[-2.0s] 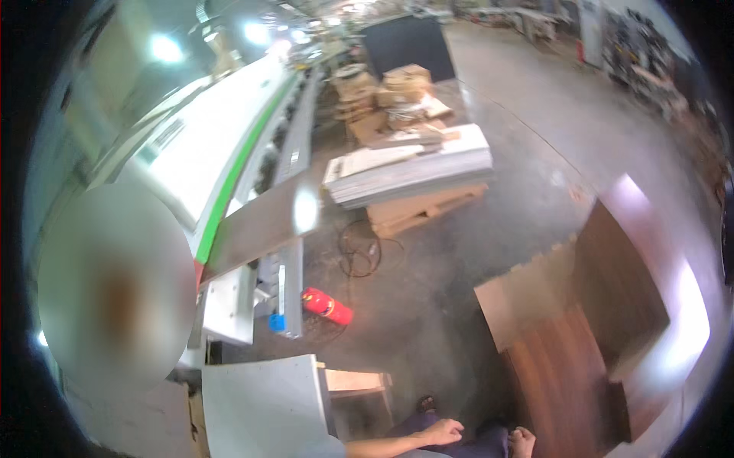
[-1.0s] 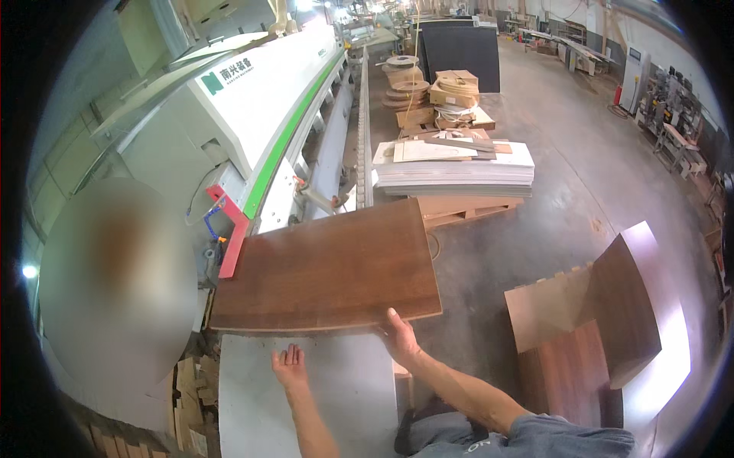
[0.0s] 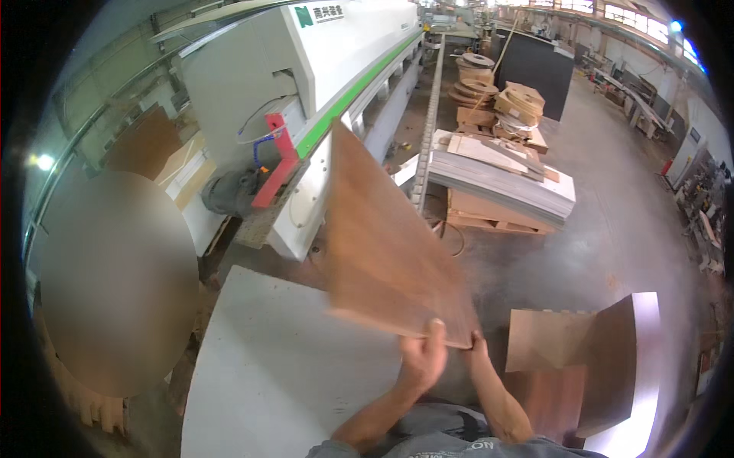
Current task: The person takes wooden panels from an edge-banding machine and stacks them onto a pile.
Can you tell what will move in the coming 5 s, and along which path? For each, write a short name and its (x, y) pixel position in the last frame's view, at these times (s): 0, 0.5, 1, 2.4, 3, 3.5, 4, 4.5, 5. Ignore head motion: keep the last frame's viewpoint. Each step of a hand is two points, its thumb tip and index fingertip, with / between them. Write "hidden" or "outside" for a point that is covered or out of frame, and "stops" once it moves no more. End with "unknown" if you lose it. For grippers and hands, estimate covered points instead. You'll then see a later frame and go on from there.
brown wood-grain panel: (388, 254) (470, 267) (472, 288) (532, 432) (540, 435) (539, 433) (544, 426) stops
left hand: (433, 327)/(431, 314) (492, 346)/(487, 358) (480, 325)/(473, 303) (527, 376)/(524, 369) (545, 367)/(537, 364) (545, 372)/(538, 367) (530, 421)/(529, 415) (461, 372)/(459, 365) (416, 363)/(414, 357)
right hand: (475, 328)/(465, 324) (484, 359)/(475, 356) (514, 380)/(510, 375) outside outside outside outside (505, 413)/(501, 410) (501, 381)/(499, 378)

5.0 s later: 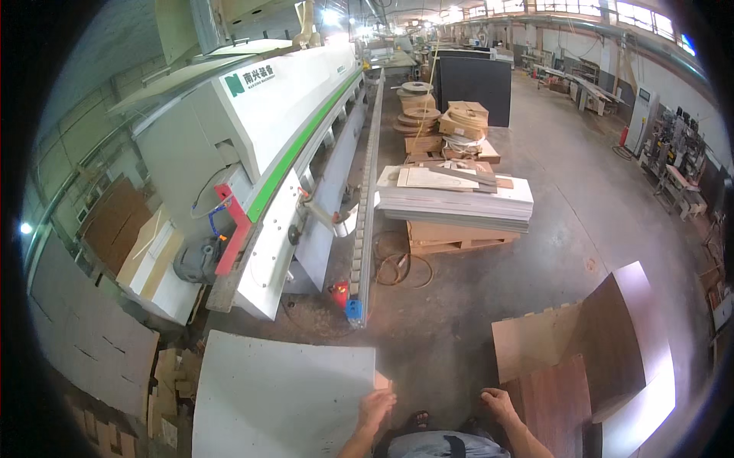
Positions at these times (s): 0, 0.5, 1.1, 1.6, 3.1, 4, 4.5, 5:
left hand: (390, 396)/(389, 390) (339, 373)/(328, 359) (332, 366)/(323, 355) (330, 362)/(322, 352) (347, 359)/(338, 348) (333, 358)/(320, 352) (334, 365)/(324, 353) (343, 370)/(331, 359)
right hand: (485, 395)/(484, 393) (489, 421)/(486, 419) (502, 443)/(499, 443) outside unknown

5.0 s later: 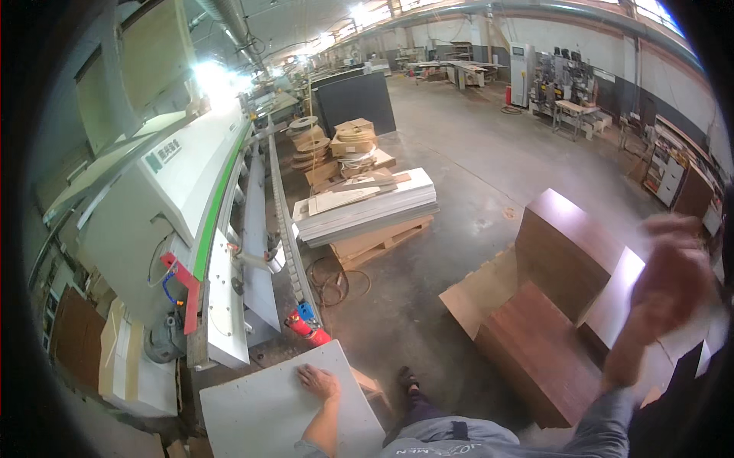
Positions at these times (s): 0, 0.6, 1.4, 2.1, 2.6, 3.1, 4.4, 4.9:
right hand: (648, 298)/(652, 258) (495, 432)/(496, 430) (497, 413)/(496, 413) (490, 421)/(492, 423) (484, 396)/(488, 401) (459, 366)/(463, 366) (435, 361)/(439, 360) (436, 363)/(440, 363)

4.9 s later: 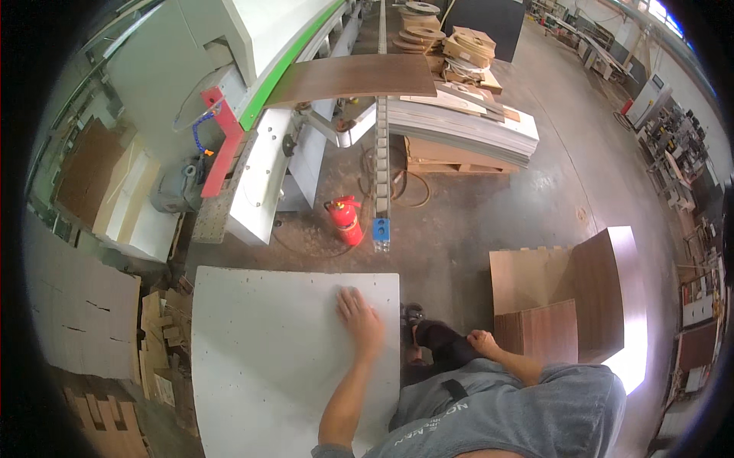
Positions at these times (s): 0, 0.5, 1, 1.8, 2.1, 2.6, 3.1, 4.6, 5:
brown wood-grain panel: (351, 78) (351, 78) (416, 126) (345, 303) (469, 275) (553, 318) (635, 346) (568, 382) (564, 381)
left hand: (370, 307)/(355, 290) (368, 306)/(356, 290) (346, 295)/(331, 284) (397, 309)/(391, 301) (504, 325)/(501, 318) (543, 345)/(538, 355) (541, 334)/(532, 305) (533, 308)/(527, 301) (536, 306)/(526, 302)
right hand: (469, 337)/(471, 337) (444, 269)/(443, 275) (416, 163)/(412, 164) (499, 255)/(487, 252) (475, 298)/(465, 293) (490, 319)/(480, 314) (561, 377)/(561, 372) (538, 439)/(539, 445) (540, 441)/(537, 443)

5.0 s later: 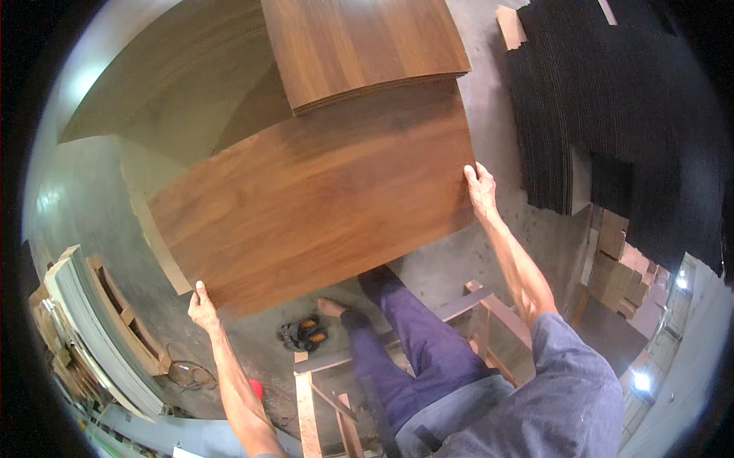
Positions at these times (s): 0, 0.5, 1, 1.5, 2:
brown wood-grain panel: (321, 200) (296, 222) (270, 313) stops
left hand: (200, 282)/(205, 287) (204, 275)/(188, 280) (360, 415)/(351, 407) outside/(376, 452) outside
right hand: (469, 167)/(470, 162) (471, 164)/(477, 161) (420, 288)/(421, 285) (262, 319)/(264, 313) (295, 451)/(288, 440)

